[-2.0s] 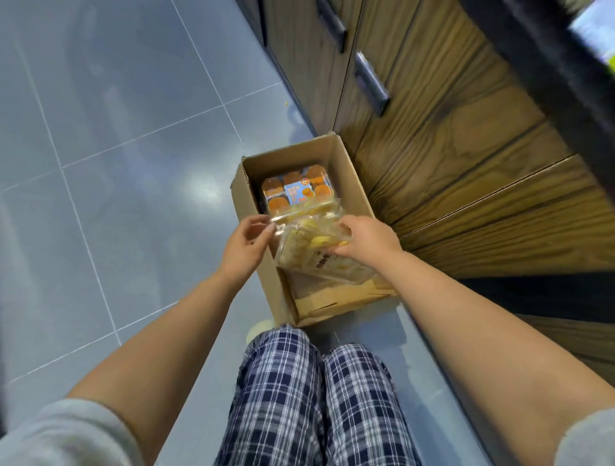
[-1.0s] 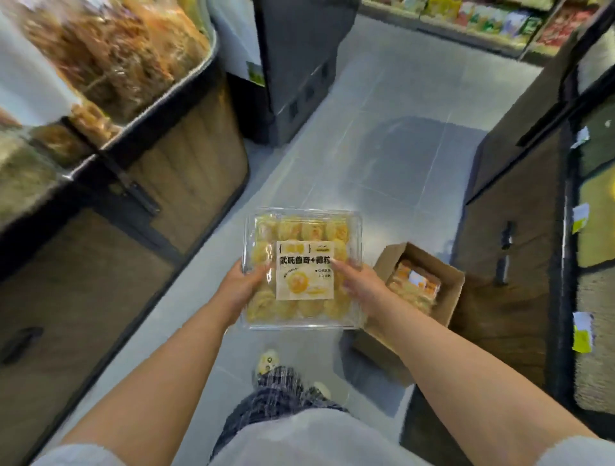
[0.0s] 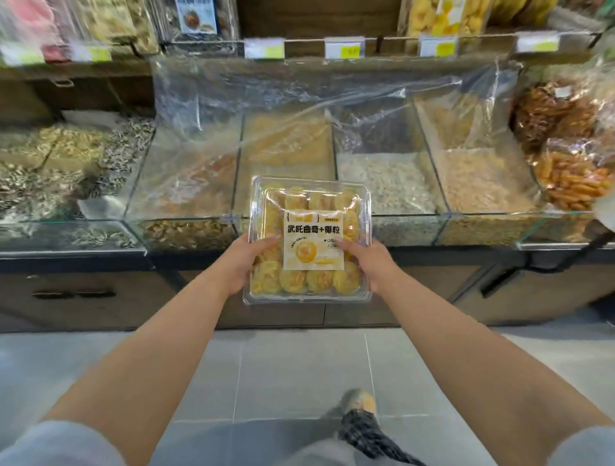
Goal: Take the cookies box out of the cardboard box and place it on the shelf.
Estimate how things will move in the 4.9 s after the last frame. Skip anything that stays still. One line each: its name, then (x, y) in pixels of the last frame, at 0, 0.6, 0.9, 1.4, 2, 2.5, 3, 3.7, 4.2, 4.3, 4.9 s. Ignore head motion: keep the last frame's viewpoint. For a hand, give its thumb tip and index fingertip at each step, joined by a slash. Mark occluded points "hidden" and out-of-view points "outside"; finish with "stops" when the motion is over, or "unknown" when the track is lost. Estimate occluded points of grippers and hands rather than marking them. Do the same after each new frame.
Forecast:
clear box of yellow cookies: (309, 240) (299, 98) (294, 53) outside outside outside outside (271, 10) hidden hidden hidden
left hand: (281, 238)/(282, 233) (275, 99)/(263, 126) (273, 76)/(265, 88) (264, 10)/(248, 7) (262, 29)/(239, 13) (265, 27)/(240, 16) (273, 5)/outside (357, 111)/(363, 110) (505, 354)/(515, 358) (543, 435)/(552, 442) outside
right hand: (333, 241)/(336, 238) (317, 107)/(326, 107) (311, 63)/(320, 65) outside (293, 7)/outside (294, 13)/(314, 12) (301, 11)/(321, 3) (385, 108)/(389, 105) (525, 394)/(523, 391) outside outside

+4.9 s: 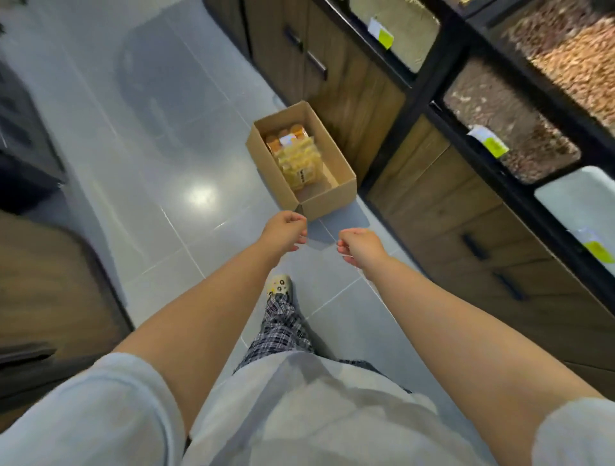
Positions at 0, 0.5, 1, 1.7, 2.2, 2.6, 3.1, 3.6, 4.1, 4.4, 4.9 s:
clear box of yellow cookies: (303, 171) (303, 171) (303, 171) (300, 168) (300, 151) (269, 144) (174, 209) (135, 387) outside outside hidden
left hand: (301, 222)/(305, 222) (293, 133)/(293, 136) (294, 155)/(294, 156) (287, 160)/(288, 158) (279, 138)/(276, 141) (246, 130)/(223, 125) (129, 214)/(121, 241) (131, 429)/(140, 431) outside unknown
right hand: (342, 240)/(341, 240) (327, 148)/(325, 146) (314, 162)/(311, 162) (305, 172)/(304, 163) (307, 149)/(311, 142) (273, 129)/(282, 127) (179, 180)/(183, 179) (130, 359)/(132, 351) outside outside unknown

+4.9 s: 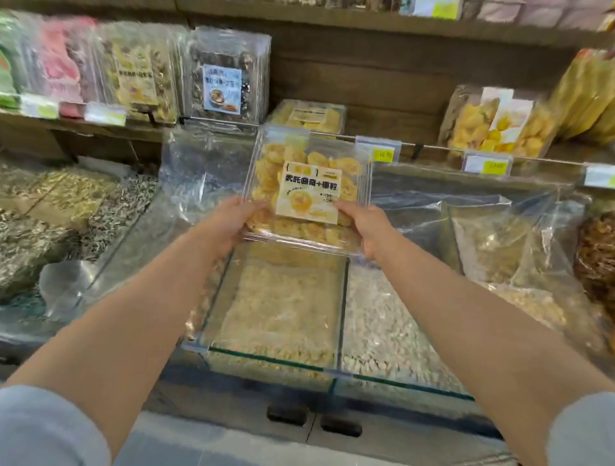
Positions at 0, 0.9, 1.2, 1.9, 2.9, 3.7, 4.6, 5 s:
clear box of yellow cookies: (307, 190) (312, 96) (314, 100) (315, 82) (305, 70) (290, 96) hidden hidden
left hand: (269, 204)/(268, 208) (291, 94)/(277, 96) (291, 99)/(280, 105) (295, 102)/(271, 80) (295, 102)/(294, 99) (345, 270)/(353, 268) outside unknown
right hand: (328, 203)/(332, 207) (347, 102)/(346, 106) (335, 109)/(343, 111) (335, 101)/(355, 75) (327, 104)/(348, 90) (373, 278)/(372, 269) unknown

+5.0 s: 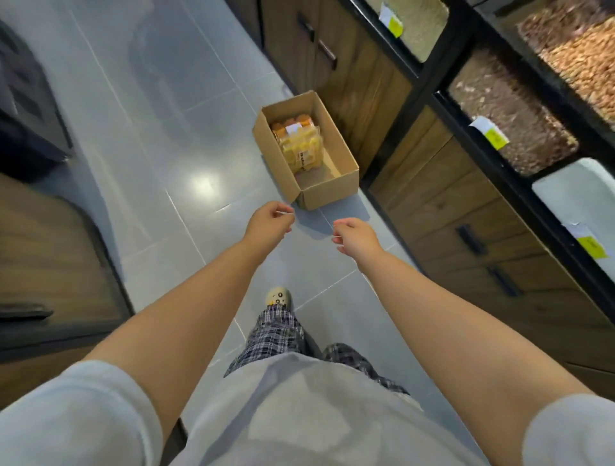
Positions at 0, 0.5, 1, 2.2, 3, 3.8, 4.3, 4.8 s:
clear box of yellow cookies: (305, 154) (305, 154) (305, 154) (307, 133) (264, 141) (156, 249) outside hidden
left hand: (288, 216)/(293, 211) (303, 123)/(304, 121) (302, 131)/(301, 130) (282, 128)/(272, 133) (248, 137)/(248, 137) (135, 272)/(133, 277) outside unknown
right hand: (337, 225)/(334, 224) (336, 132)/(331, 134) (319, 136)/(316, 136) (309, 126)/(320, 123) (270, 122)/(275, 127) (146, 220)/(156, 220) outside unknown

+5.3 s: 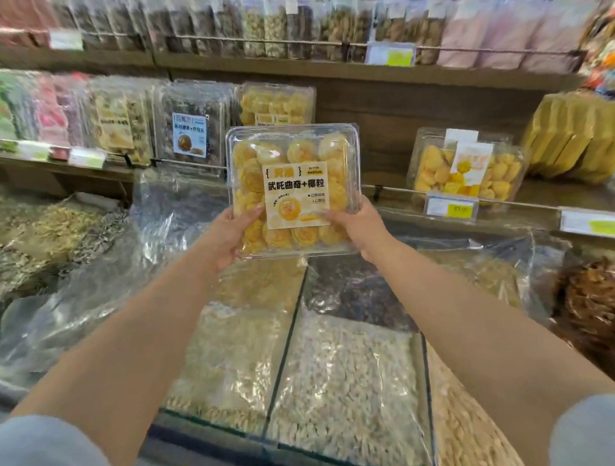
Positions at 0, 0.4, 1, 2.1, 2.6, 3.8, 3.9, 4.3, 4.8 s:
clear box of yellow cookies: (294, 190) (290, 129) (287, 143) (274, 139) stops
left hand: (265, 208)/(261, 210) (245, 142)/(224, 136) (263, 141)/(245, 140) (258, 156)/(262, 151) (339, 248)/(341, 249) unknown
right hand: (318, 213)/(337, 195) (294, 142)/(310, 139) (285, 154)/(301, 149) (308, 154)/(314, 148) (361, 252)/(357, 248) unknown

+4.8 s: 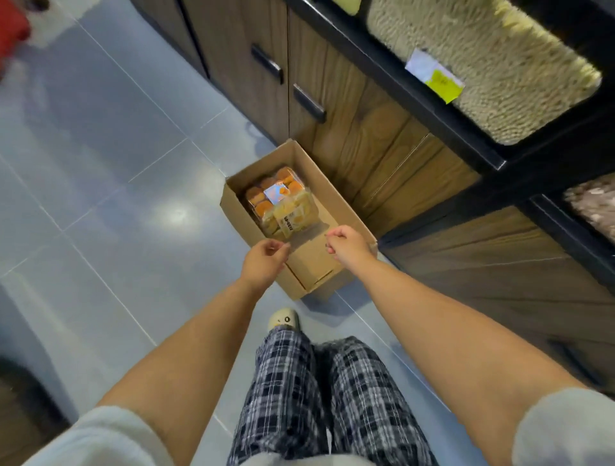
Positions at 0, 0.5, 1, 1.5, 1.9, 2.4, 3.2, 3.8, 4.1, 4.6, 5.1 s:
clear box of yellow cookies: (291, 215) (290, 215) (296, 223) (304, 231) (308, 235) (303, 212) outside hidden hidden hidden hidden
left hand: (288, 242)/(287, 252) (302, 216)/(299, 215) (295, 224)/(282, 209) (302, 227)/(298, 217) (310, 231)/(313, 198) (273, 219)/(268, 217) outside unknown
right hand: (328, 237)/(324, 238) (324, 232)/(319, 232) (325, 229)/(320, 228) (320, 231)/(321, 216) (317, 233)/(323, 226) (323, 226)/(326, 221) outside unknown

